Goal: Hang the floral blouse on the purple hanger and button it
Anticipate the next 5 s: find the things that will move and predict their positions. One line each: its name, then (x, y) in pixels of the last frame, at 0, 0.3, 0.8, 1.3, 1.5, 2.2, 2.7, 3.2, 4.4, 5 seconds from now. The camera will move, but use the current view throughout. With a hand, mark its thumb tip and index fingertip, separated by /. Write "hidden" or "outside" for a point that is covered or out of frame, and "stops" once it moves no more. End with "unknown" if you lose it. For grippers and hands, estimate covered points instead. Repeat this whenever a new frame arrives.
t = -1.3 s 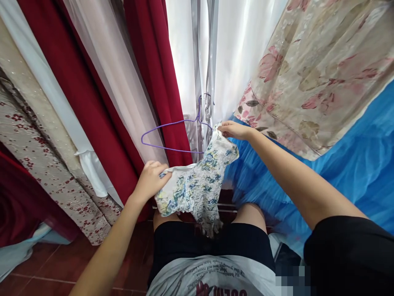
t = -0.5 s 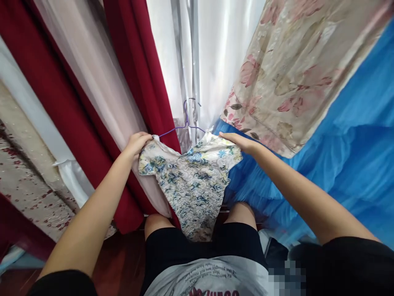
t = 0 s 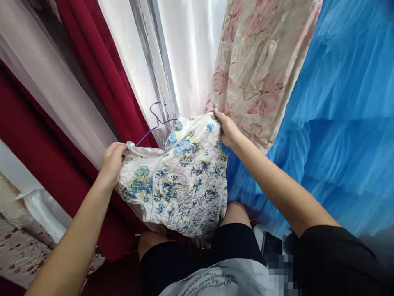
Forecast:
white and blue floral blouse: (182, 181) (170, 211) (141, 273) (184, 194) (179, 182) (188, 197) (186, 190) (185, 192) (186, 186) (187, 189)
purple wire hanger: (160, 127) (139, 172) (153, 221) (193, 148) (180, 136) (171, 154) (173, 151) stops
right hand: (211, 108)/(209, 117) (200, 239)/(185, 216) (201, 217)/(189, 187) (219, 173)/(221, 154) (211, 154)/(213, 135) (207, 172)/(206, 147) (198, 205)/(204, 214) (205, 204)/(210, 215) (184, 148)/(186, 155) (186, 163)/(193, 168)

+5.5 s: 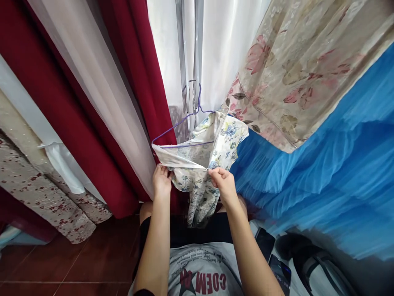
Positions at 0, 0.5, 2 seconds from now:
white and blue floral blouse: (206, 164) (218, 171) (180, 171)
left hand: (159, 163)/(161, 166) (205, 165)/(206, 166) (157, 148)/(155, 151)
right hand: (210, 170)/(213, 177) (228, 181)/(232, 186) (211, 145)/(209, 141)

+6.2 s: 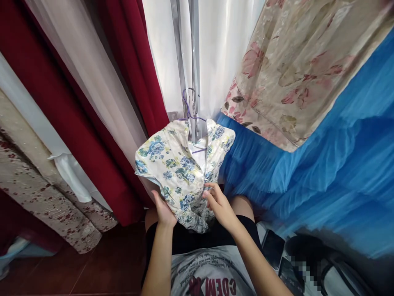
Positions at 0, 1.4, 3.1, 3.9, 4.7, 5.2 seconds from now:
white and blue floral blouse: (185, 174) (192, 170) (215, 197) (234, 186) (183, 183) (192, 172)
left hand: (160, 186)/(174, 178) (203, 193)/(205, 197) (207, 165)/(209, 170) (201, 195)/(194, 196) (145, 172)/(142, 173) (149, 131)/(148, 126)
right hand: (205, 192)/(204, 188) (190, 134)/(193, 142) unknown

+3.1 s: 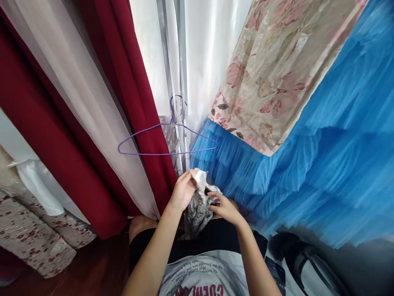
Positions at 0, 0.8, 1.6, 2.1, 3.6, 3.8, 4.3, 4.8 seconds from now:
white and blue floral blouse: (201, 201) (220, 190) (169, 189) (179, 177) (106, 248) (154, 238) (161, 232) (184, 174)
purple wire hanger: (171, 138) (171, 138) (171, 138) (170, 129) (96, 200) (176, 201) (195, 189) (202, 130)
left hand: (193, 170)/(195, 175) (188, 201)/(181, 202) (128, 179)/(124, 180) (134, 135)/(132, 130) (140, 148)/(151, 167) (226, 180)/(226, 184) (236, 169)/(234, 165) (149, 170)/(173, 169)

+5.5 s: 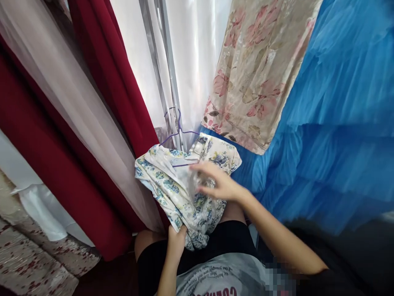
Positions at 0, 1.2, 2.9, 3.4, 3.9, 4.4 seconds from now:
white and blue floral blouse: (188, 191) (192, 179) (194, 174) (210, 183) (209, 218) (202, 204)
left hand: (189, 222)/(188, 219) (206, 214)/(208, 219) unknown
right hand: (201, 191)/(191, 173) (207, 206)/(210, 214) (193, 185)/(196, 190) (227, 186)/(229, 192) (224, 200)/(205, 204) (219, 167)/(220, 166)

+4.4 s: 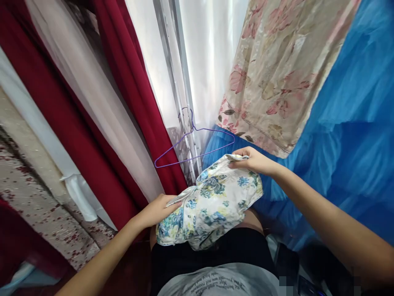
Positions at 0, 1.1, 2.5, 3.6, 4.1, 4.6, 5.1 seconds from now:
white and blue floral blouse: (209, 204) (203, 187) (198, 185) hidden hidden (188, 189) (189, 190)
left hand: (182, 206)/(179, 211) (178, 153)/(177, 149) (152, 168)/(153, 166) unknown
right hand: (229, 168)/(231, 167) (231, 145)/(239, 130) (251, 138)/(234, 148) (249, 235)/(232, 236) (232, 240)/(223, 244) (214, 213)/(212, 215) (211, 200)/(213, 208)

